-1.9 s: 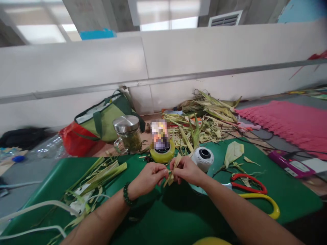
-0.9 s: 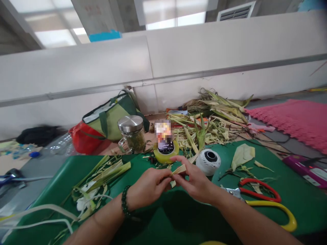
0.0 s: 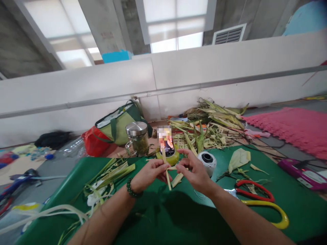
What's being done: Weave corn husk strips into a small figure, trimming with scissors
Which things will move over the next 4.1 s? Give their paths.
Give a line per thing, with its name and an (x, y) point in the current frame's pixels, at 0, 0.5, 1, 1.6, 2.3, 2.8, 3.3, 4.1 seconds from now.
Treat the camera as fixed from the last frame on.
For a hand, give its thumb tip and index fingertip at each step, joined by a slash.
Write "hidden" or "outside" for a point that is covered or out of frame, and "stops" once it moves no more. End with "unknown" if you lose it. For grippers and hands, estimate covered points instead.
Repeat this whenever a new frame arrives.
cross-shaped woven corn husk figure: (168, 169) (168, 173) (166, 176) (165, 175) (167, 182) (165, 179) (164, 176) (165, 174)
left hand: (173, 165)/(171, 172) (174, 174)/(172, 180) (172, 175)/(173, 181) (170, 172)/(169, 180) (169, 179)/(168, 191) (168, 173)/(169, 184) (168, 170)/(170, 179) (171, 170)/(168, 173)
right hand: (177, 165)/(176, 152) (175, 166)/(176, 158) (169, 187)/(167, 178) (173, 168)/(171, 164) (169, 185)/(181, 191) (171, 178)/(175, 184) (168, 179)/(165, 183) (172, 173)/(171, 175)

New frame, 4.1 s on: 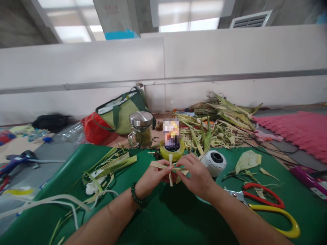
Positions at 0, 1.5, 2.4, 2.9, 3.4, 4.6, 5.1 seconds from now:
cross-shaped woven corn husk figure: (171, 169) (177, 170) (183, 165) (173, 172) (173, 170) (176, 170) (175, 173)
left hand: (179, 167)/(173, 169) (182, 171)/(179, 179) (187, 194)/(186, 195) (178, 174)/(181, 171) (178, 171)/(179, 176) (179, 171)/(182, 174) (182, 174)/(182, 183)
right hand: (178, 170)/(177, 171) (176, 169)/(180, 177) (185, 156)/(189, 158) (176, 169)/(178, 171) (174, 169)/(177, 171) (180, 168)/(175, 160) (177, 168)/(180, 174)

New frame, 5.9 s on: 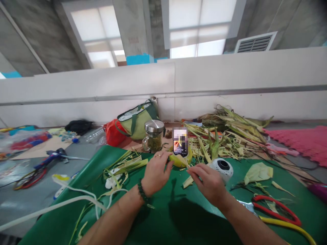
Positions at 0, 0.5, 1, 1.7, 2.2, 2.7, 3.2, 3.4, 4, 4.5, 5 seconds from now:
cross-shaped woven corn husk figure: (189, 171) (186, 182) stops
green corn husk strip: (135, 165) (135, 165) (158, 160) (169, 162) (141, 156) (158, 176) (193, 190) (191, 192) (195, 194) (191, 195) (198, 199)
long folded green husk leaf: hidden hidden (160, 212) (167, 179) stops
left hand: (171, 160)/(172, 155) (124, 156)/(123, 157) (164, 163)/(159, 164) (169, 160)/(162, 166) (136, 153)/(132, 158) (154, 184)/(162, 183) (184, 193)/(192, 190) (197, 199)/(189, 205) (198, 207)/(194, 212) (206, 220)/(197, 199) (209, 210)/(204, 214)
right hand: (189, 171)/(187, 174) (173, 199)/(176, 194) (184, 173)/(180, 168) (243, 163)/(239, 165) unknown

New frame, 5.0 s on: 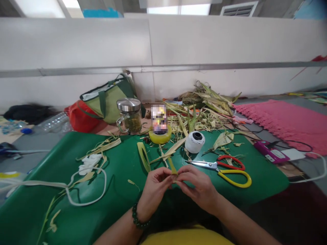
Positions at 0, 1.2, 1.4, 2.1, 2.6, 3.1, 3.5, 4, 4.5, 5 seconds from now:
green corn husk strip: (173, 169) (177, 163) (180, 162) (175, 165) (172, 165) (181, 166) (174, 167) (179, 167) (173, 168) (179, 165)
left hand: (179, 175)/(176, 179) (180, 176)/(178, 173) (181, 179)/(179, 172) (180, 177)/(177, 176) (178, 175)/(176, 174) (178, 179)/(179, 175) (179, 180)/(176, 179) (179, 178)/(178, 177) (177, 176)/(172, 177) (179, 176)/(175, 181)
right hand: (179, 180)/(176, 184) (180, 175)/(179, 183) (180, 175)/(180, 183) (176, 177)/(181, 170) (178, 177)/(176, 184) (177, 175)/(179, 180) (175, 176)/(178, 166) (175, 176)/(180, 167) (179, 173)/(179, 168) (176, 177)/(177, 182)

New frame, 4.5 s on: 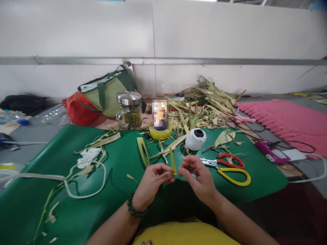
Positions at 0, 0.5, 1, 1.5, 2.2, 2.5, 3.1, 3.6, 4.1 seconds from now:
green corn husk strip: (173, 165) (179, 162) (177, 162) (177, 161) (176, 163) (174, 166) (168, 167) (170, 166) (169, 168)
right hand: (180, 170)/(180, 164) (177, 173)/(177, 179) (174, 172)/(178, 174) (171, 174)/(175, 175) (173, 172)/(174, 172) (175, 169)/(174, 172) (173, 172)/(173, 171) (171, 169)/(179, 174) (174, 173)/(175, 173)

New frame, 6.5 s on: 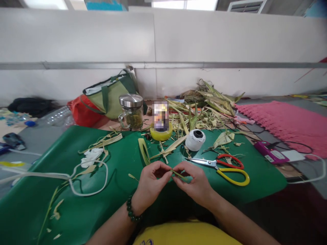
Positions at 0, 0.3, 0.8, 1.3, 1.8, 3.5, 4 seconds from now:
green corn husk strip: (176, 173) (178, 171) (172, 165) (168, 159) (168, 160) (164, 166) (165, 167)
scissors with red and yellow handles: (219, 165) (219, 165) (216, 164) (222, 171) (254, 175) (261, 163) (235, 159)
left hand: (173, 173)/(172, 173) (176, 173)/(176, 169) (171, 165)/(168, 168) (166, 160)/(164, 162) (166, 163)/(164, 165) stops
right hand: (174, 175)/(173, 175) (174, 172)/(174, 173) (210, 162)/(207, 161) (238, 173)/(225, 163) (239, 173)/(239, 165) (252, 168)/(255, 171) (229, 160)/(230, 155)

